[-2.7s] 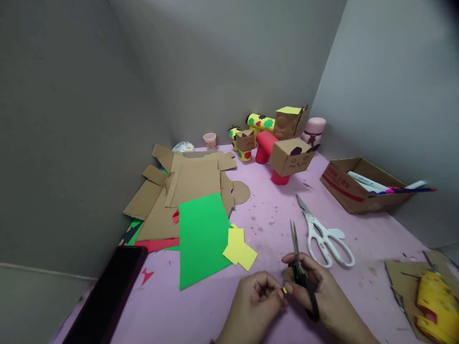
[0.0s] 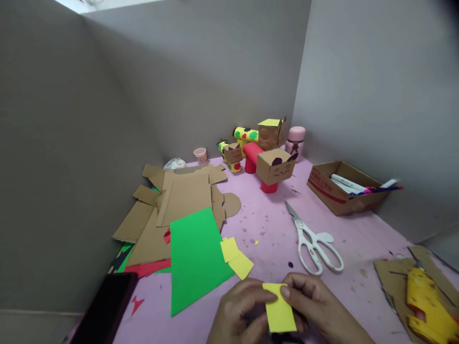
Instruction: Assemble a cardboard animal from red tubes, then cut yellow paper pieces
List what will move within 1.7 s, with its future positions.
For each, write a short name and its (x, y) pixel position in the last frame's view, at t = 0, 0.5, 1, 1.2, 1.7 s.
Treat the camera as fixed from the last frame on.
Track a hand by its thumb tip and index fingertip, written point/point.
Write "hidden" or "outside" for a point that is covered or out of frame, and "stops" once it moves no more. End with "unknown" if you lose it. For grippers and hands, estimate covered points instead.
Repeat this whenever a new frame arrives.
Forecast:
yellow paper square: (279, 308) (273, 295) stops
left hand: (270, 314)/(278, 300) (268, 295)/(268, 310) (268, 297)/(266, 310) (271, 298)/(265, 305) (273, 301)/(276, 314)
right hand: (280, 285)/(285, 307) (281, 293)/(280, 317) (284, 292)/(277, 316) (280, 296)/(279, 318) (276, 298)/(278, 318)

